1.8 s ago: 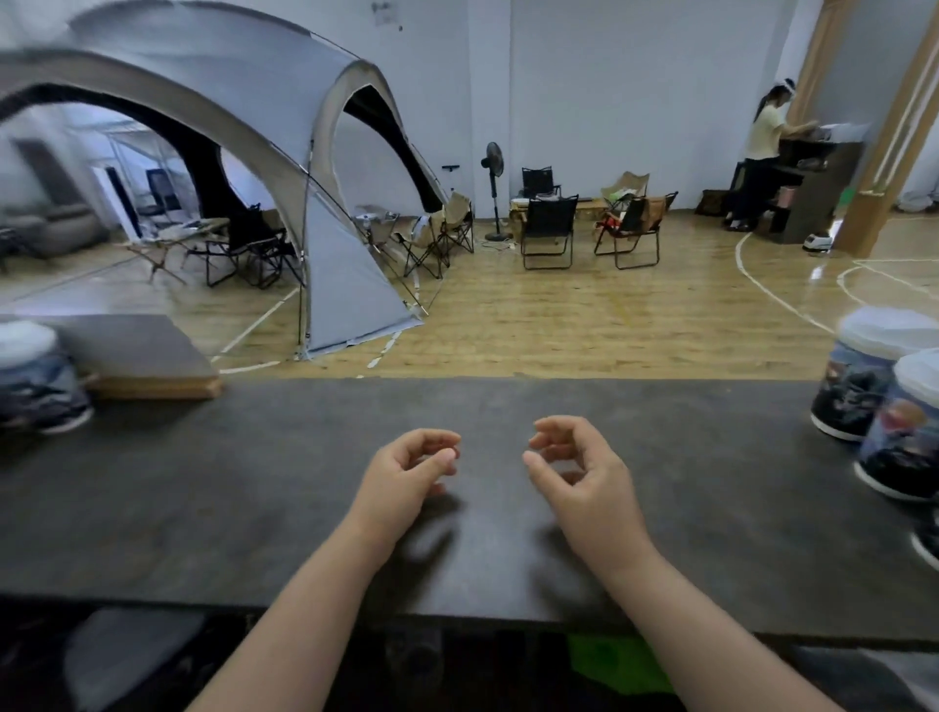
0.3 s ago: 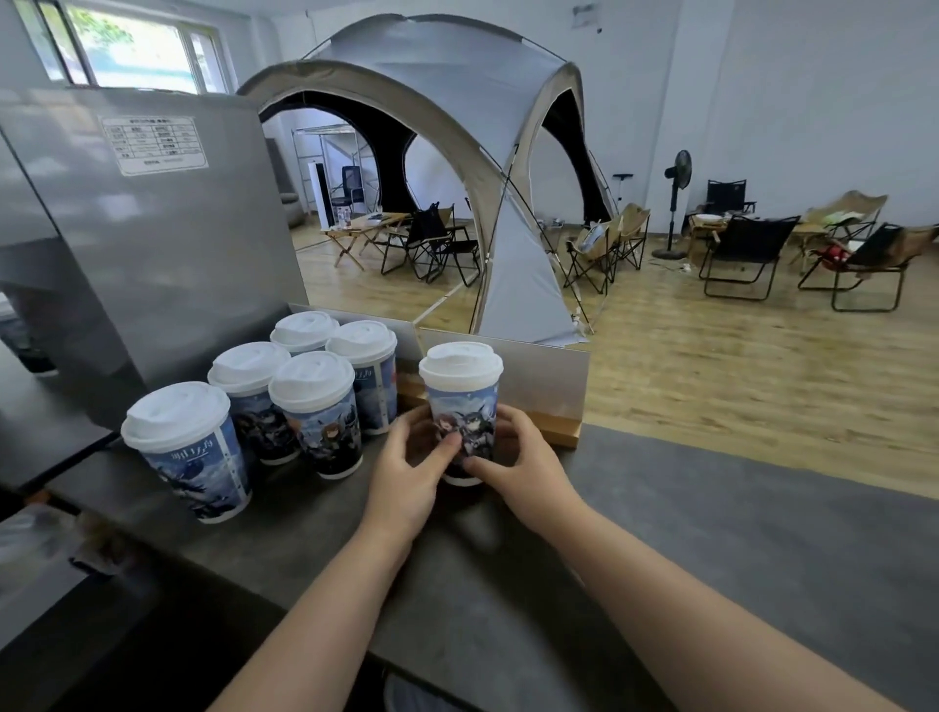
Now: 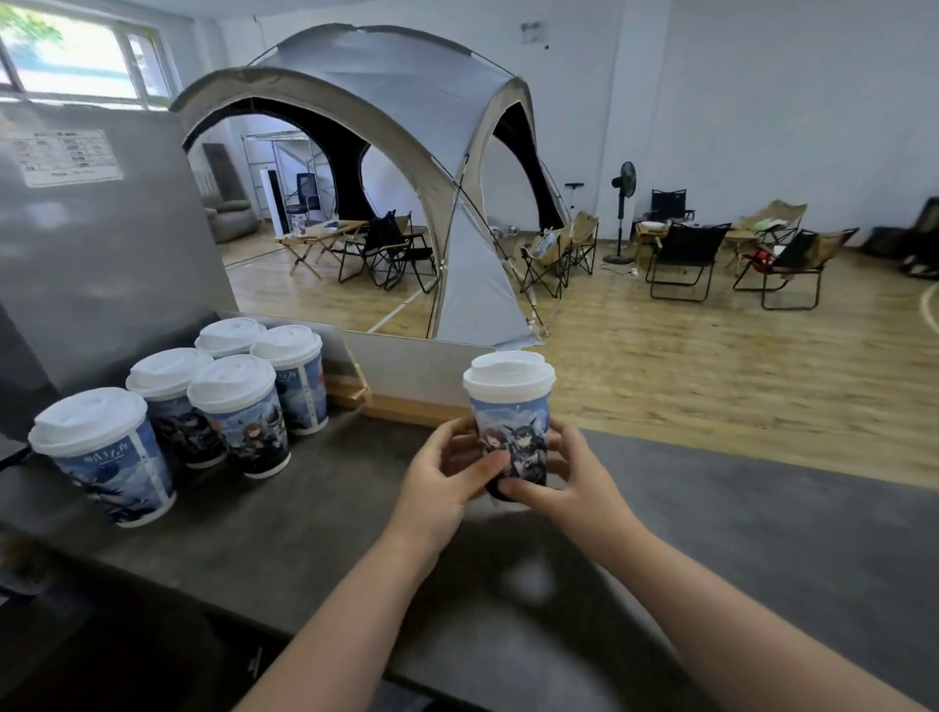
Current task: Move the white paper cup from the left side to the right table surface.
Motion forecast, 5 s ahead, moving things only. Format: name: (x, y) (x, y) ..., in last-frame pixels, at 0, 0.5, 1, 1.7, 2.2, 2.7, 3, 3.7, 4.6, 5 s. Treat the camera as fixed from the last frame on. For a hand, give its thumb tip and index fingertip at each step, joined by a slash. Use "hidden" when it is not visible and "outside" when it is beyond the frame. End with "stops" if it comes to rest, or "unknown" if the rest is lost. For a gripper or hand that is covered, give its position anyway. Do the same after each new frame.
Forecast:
blue printed paper cup with white lid: (511, 423) (919, 542) outside (927, 563) (923, 554) (923, 567) (919, 551) (911, 554) (901, 557) (910, 550)
left hand: (506, 460)/(485, 425) (761, 489)/(724, 447) (760, 533)/(702, 478) (738, 530)/(686, 477) (725, 522)/(687, 480) (724, 523)/(685, 478) (715, 525)/(686, 480) (725, 523)/(679, 476) (714, 517)/(677, 474) (754, 542)/(674, 467)
right hand: (495, 490)/(526, 420) (776, 591)/(773, 483) (821, 627)/(815, 538) (845, 569)/(831, 524) (859, 579)/(841, 518) (852, 566)/(838, 519) (857, 571)/(842, 512) (840, 564)/(839, 513) (831, 579)/(832, 520) (805, 620)/(813, 535)

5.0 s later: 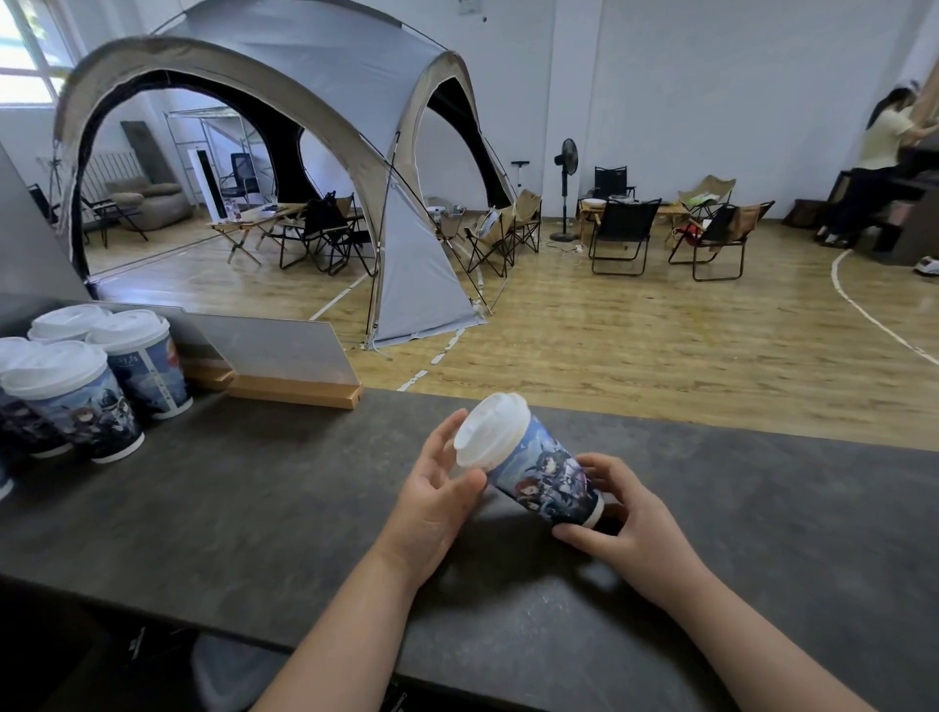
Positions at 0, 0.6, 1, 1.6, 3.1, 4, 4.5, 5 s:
blue printed paper cup with white lid: (530, 462) (530, 472) (537, 476) (556, 458) outside outside outside outside
left hand: (499, 476)/(474, 421) (512, 470)/(501, 438) (500, 471)/(496, 429) (524, 428)/(509, 467) outside outside outside outside
right hand: (558, 539)/(571, 469) (553, 533)/(552, 472) (585, 506)/(569, 443) (588, 480)/(574, 456) outside outside outside outside

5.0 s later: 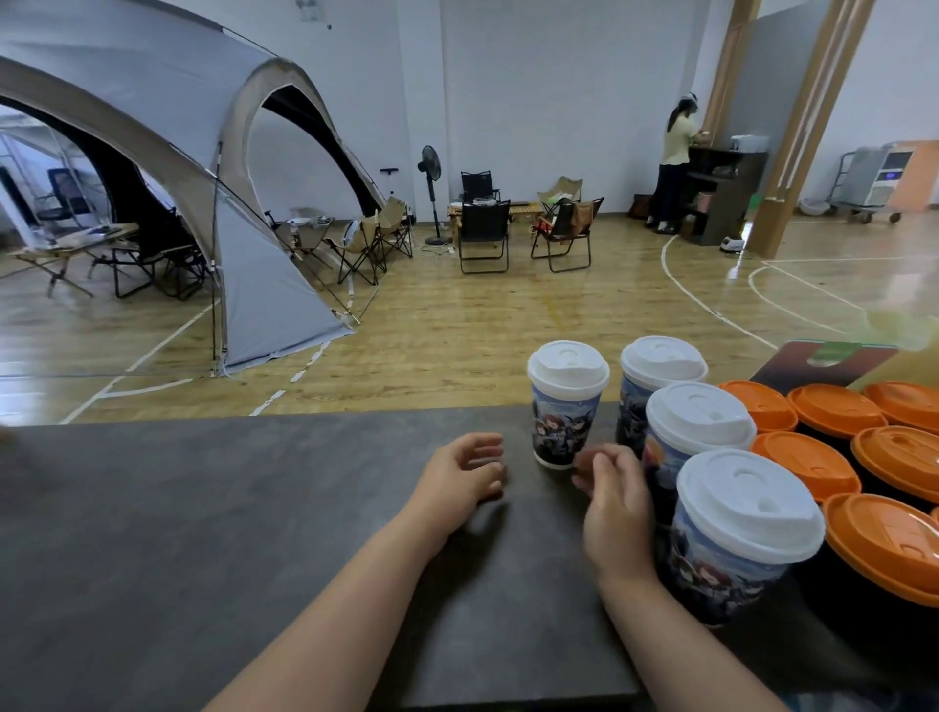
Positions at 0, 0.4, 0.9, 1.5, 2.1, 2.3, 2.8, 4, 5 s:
left hand: (495, 470)/(500, 443) (277, 487)/(286, 474) outside outside outside outside outside outside outside
right hand: (593, 453)/(575, 451) (353, 489)/(337, 484) outside outside outside outside outside outside outside

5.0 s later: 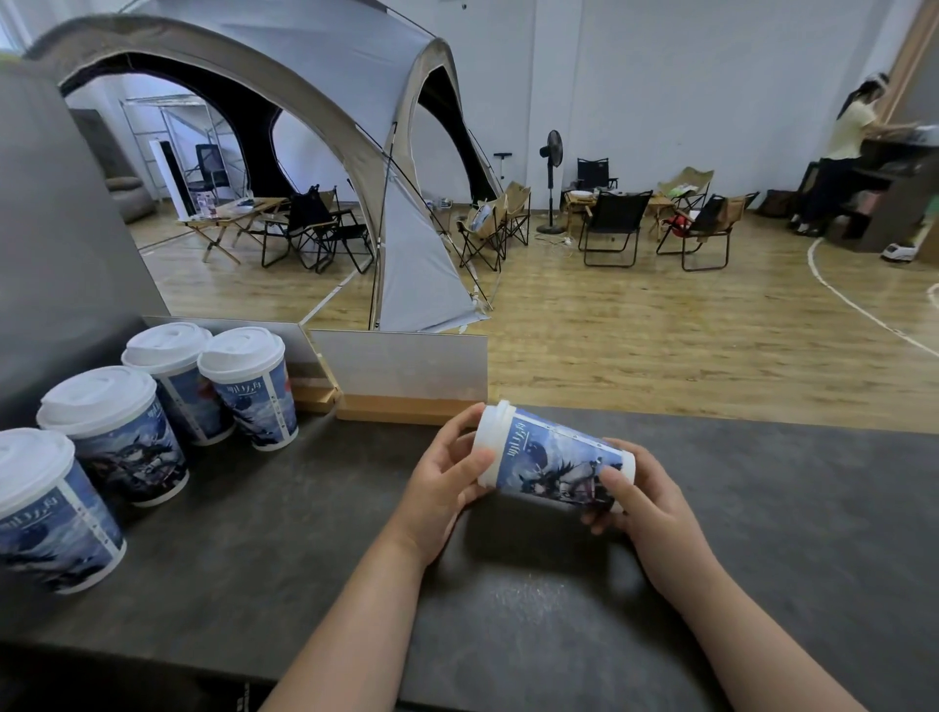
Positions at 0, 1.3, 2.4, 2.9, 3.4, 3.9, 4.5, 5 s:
blue printed paper cup with white lid: (553, 460) (547, 456) (535, 452) (533, 439) (535, 474) (570, 446) (883, 477) outside
left hand: (497, 458)/(491, 417) (498, 442)/(493, 418) (476, 435)/(498, 437) (481, 433)/(507, 433) (505, 448)/(497, 422) (551, 484)/(536, 421) (872, 519)/(827, 442) outside
right hand: (601, 476)/(592, 447) (599, 476)/(592, 444) (590, 478)/(555, 465) (589, 481)/(568, 442) (555, 512)/(564, 446) (575, 493)/(597, 432) (908, 533)/(907, 467) outside

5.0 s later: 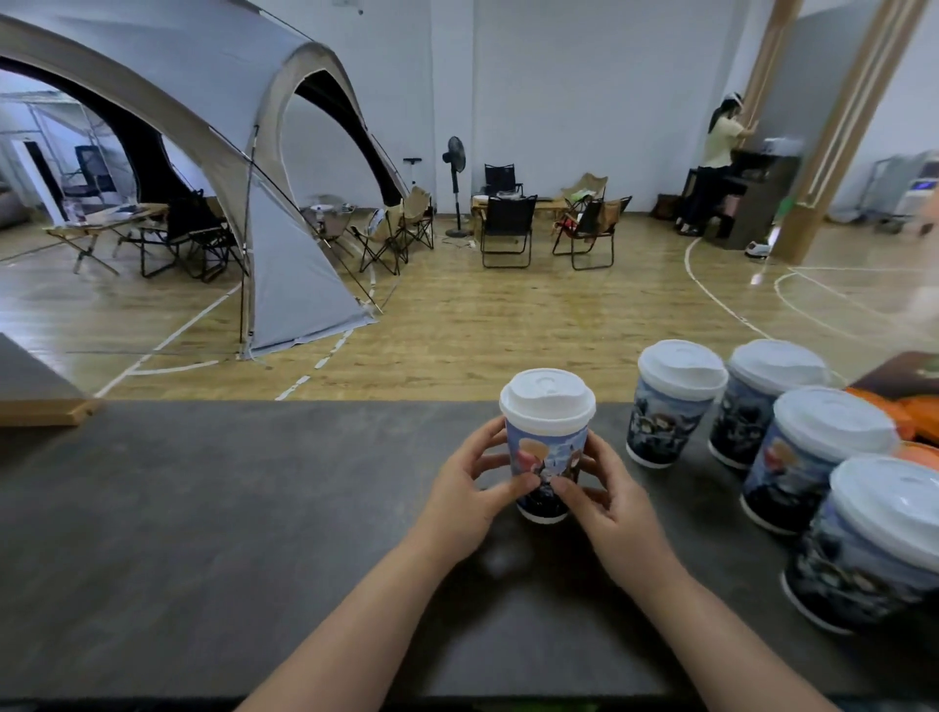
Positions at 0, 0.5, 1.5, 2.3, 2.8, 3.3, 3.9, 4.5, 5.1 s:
blue printed paper cup with white lid: (672, 402) (672, 402) (672, 402) (680, 378) (660, 374) (675, 374) (676, 373) (674, 385) hidden
blue printed paper cup with white lid: (546, 445) (698, 453) (730, 461) (726, 460) (722, 458) (722, 456) (720, 455) (714, 456) hidden
left hand: (534, 481)/(512, 415) (666, 492)/(641, 425) (659, 417)/(664, 404) (672, 446)/(659, 370) (648, 440)/(641, 364) (673, 443)/(656, 370) (648, 452)/(632, 378) (521, 437)/(536, 429) (20, 478)/(37, 456)
right hand: (550, 483)/(564, 431) (681, 474)/(698, 439) (669, 507)/(738, 446) (678, 502)/(730, 454) (672, 506)/(732, 452) (674, 502)/(733, 452) (677, 500)/(730, 451) (559, 569)/(575, 512) (108, 486)/(110, 454)

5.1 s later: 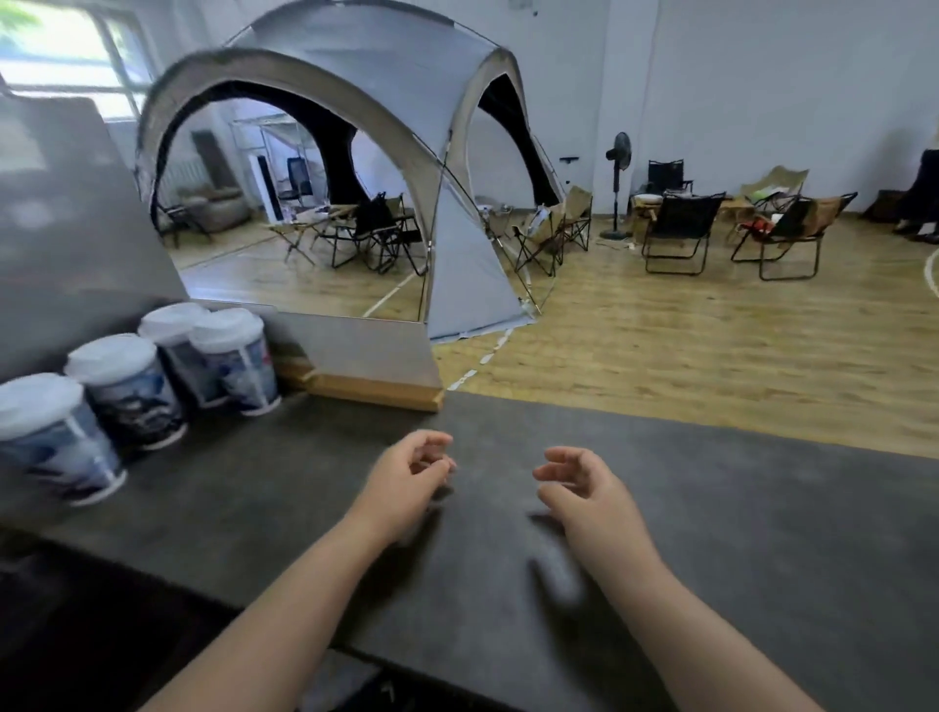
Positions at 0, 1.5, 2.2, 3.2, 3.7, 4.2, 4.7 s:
blue printed paper cup with white lid: (238, 361) (276, 401) (264, 413) (294, 412) (285, 416) stops
left hand: (442, 465)/(452, 446) (307, 443)/(316, 394) (279, 419)/(304, 381) (293, 423)/(318, 390) (287, 417)/(317, 389) stops
right hand: (545, 493)/(543, 460) (327, 463)/(344, 397) (335, 479)/(351, 400) (369, 433)/(397, 402) (362, 454)/(383, 413) (353, 441)/(383, 413) (347, 445)/(382, 416)

